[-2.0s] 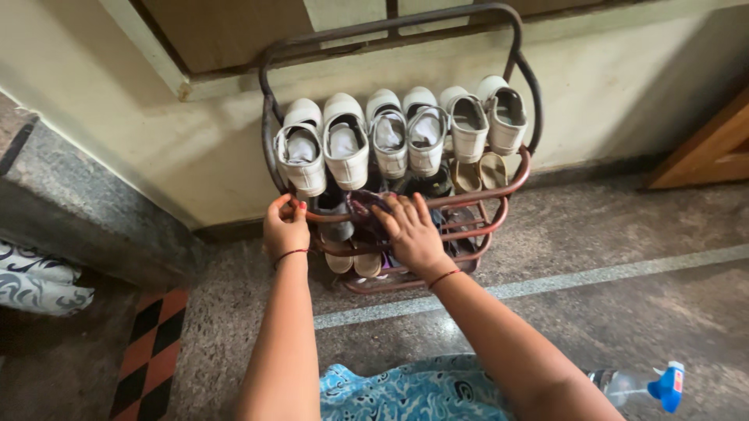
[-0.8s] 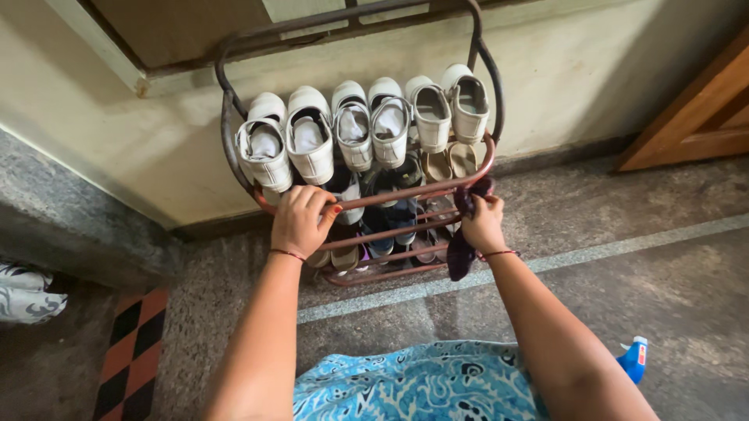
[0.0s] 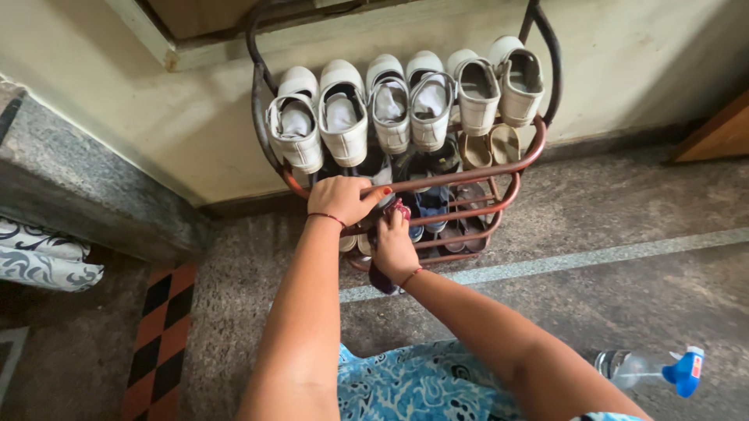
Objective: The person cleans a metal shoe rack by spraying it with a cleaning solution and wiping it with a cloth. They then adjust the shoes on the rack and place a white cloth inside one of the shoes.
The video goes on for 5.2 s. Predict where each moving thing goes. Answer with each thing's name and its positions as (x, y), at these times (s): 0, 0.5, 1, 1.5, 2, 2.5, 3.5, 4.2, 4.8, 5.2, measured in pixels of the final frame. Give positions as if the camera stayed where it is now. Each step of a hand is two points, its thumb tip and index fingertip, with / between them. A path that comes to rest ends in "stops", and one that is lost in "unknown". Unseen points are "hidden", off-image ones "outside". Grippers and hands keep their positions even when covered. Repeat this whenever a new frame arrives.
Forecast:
dark purple and red patterned cloth: (394, 218) (376, 215) (466, 195) (505, 248) (452, 273) (370, 261) hidden (371, 238) (469, 218) (578, 128)
right hand: (375, 248)/(384, 223) (372, 240)/(367, 230) (483, 215)/(475, 207) (519, 218)/(528, 208) (443, 252)/(447, 242) (364, 260)/(364, 224) (337, 256)/(336, 244) (342, 268)/(329, 249) (489, 212)/(475, 198) (569, 155)/(588, 122)

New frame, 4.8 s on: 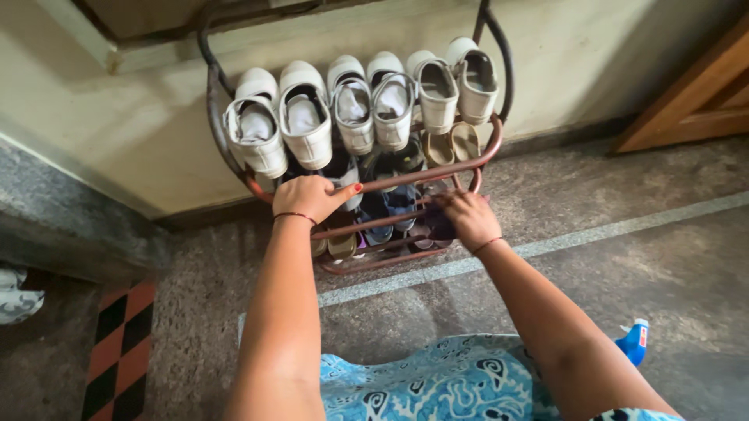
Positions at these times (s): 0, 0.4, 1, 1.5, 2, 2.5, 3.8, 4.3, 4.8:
dark purple and red patterned cloth: (437, 219) (530, 127) (490, 178) (529, 158) (586, 120) (621, 55) outside (599, 2) (616, 25)
right hand: (455, 211)/(441, 198) (525, 153)/(539, 122) (508, 175)/(516, 156) (547, 154)/(552, 133) (567, 144)/(594, 118) (578, 97)/(612, 69) outside outside (586, 108)/(574, 89)

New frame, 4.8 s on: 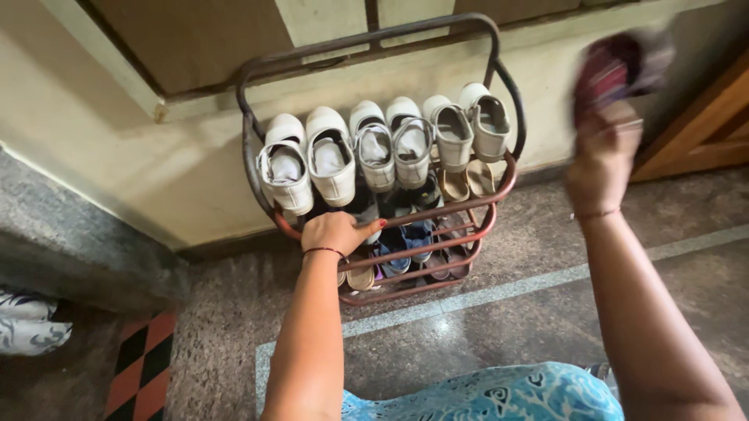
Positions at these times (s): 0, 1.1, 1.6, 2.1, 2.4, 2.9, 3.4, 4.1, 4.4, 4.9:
dark purple and red patterned cloth: (618, 72) (609, 163) (551, 178) (508, 231) (582, 152) (489, 177) (480, 180) (554, 174) (516, 190) (498, 178)
right hand: (594, 146)/(581, 129) (592, 198)/(588, 170) (531, 205)/(523, 192) (528, 221)/(526, 219) (581, 190)/(569, 171) (473, 210)/(485, 182) (451, 216)/(451, 192) (596, 170)/(593, 162) (560, 181)/(554, 172) (495, 212)/(510, 170)

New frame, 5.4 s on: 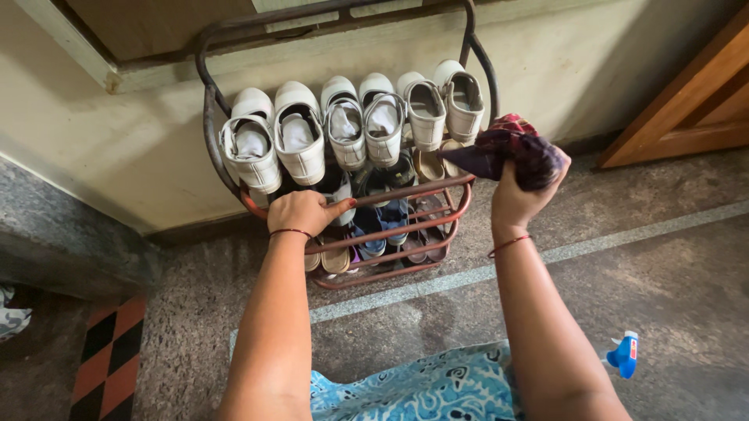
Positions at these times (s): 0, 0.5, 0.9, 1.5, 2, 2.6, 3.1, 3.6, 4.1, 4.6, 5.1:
dark purple and red patterned cloth: (510, 151) (451, 182) (375, 209) (376, 211) (477, 178) (473, 173) (411, 194) (403, 223) (396, 223) (277, 236) (383, 217)
left hand: (355, 205)/(323, 220) (355, 205)/(321, 220) (345, 194)/(323, 214) (329, 191)/(322, 204) (327, 194)/(321, 207) (326, 192)/(320, 206) (327, 192)/(321, 206) (321, 187)/(322, 198) (268, 217)/(267, 204) stops
right hand: (503, 158)/(537, 143) (447, 202)/(451, 162) (377, 229)/(377, 190) (382, 222)/(378, 191) (467, 184)/(473, 162) (466, 209)/(485, 163) (414, 222)/(417, 178) (366, 217)/(362, 190) (361, 227)/(358, 192) (283, 245)/(272, 206) (345, 227)/(331, 195)

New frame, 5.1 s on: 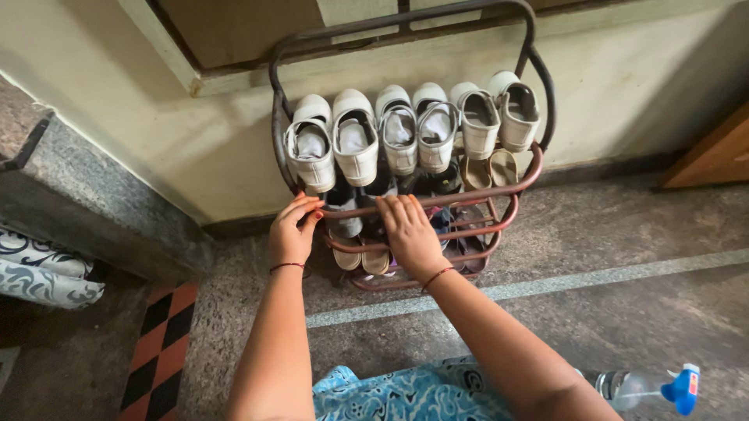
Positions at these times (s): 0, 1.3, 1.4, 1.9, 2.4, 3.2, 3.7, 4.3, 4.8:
dark purple and red patterned cloth: (431, 218) (545, 167) (533, 154) (436, 156) (439, 172) (431, 169) (432, 166) (434, 165) (405, 166)
left hand: (321, 211)/(320, 202) (330, 210)/(333, 202) (368, 215)/(359, 206) (391, 212)/(377, 205) stops
right hand: (392, 226)/(382, 194) (542, 184)/(567, 152) (534, 169)/(555, 129) (446, 179)/(437, 151) (447, 183)/(452, 157) (436, 188)/(439, 161) (433, 191)/(434, 155) (436, 191)/(435, 158) (415, 195)/(399, 163)

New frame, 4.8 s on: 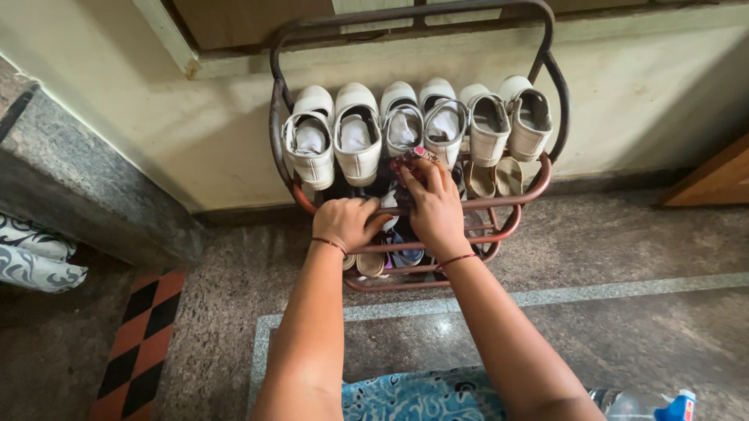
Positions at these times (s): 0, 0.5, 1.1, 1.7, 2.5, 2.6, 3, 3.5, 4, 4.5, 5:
dark purple and red patterned cloth: (408, 171) (403, 172) (484, 157) (529, 151) (565, 157) (594, 152) (470, 174) (434, 191) (419, 179) (433, 175) (405, 212)
left hand: (389, 217)/(374, 205) (389, 217)/(374, 205) (389, 216)/(371, 210) (388, 216)/(371, 209) (387, 215)/(370, 208) (388, 216)/(372, 208) (389, 215)/(370, 212) (394, 218)/(372, 217) (397, 217)/(373, 216) (400, 219)/(364, 223) (394, 214)/(371, 212)
right hand: (416, 202)/(402, 167) (413, 204)/(398, 172) (490, 186)/(479, 158) (531, 177)/(528, 149) (583, 166)/(598, 142) (608, 158)/(640, 136) (483, 192)/(464, 169) (463, 195)/(445, 170) (461, 188)/(448, 154) (477, 187)/(467, 154) (425, 218)/(415, 182)

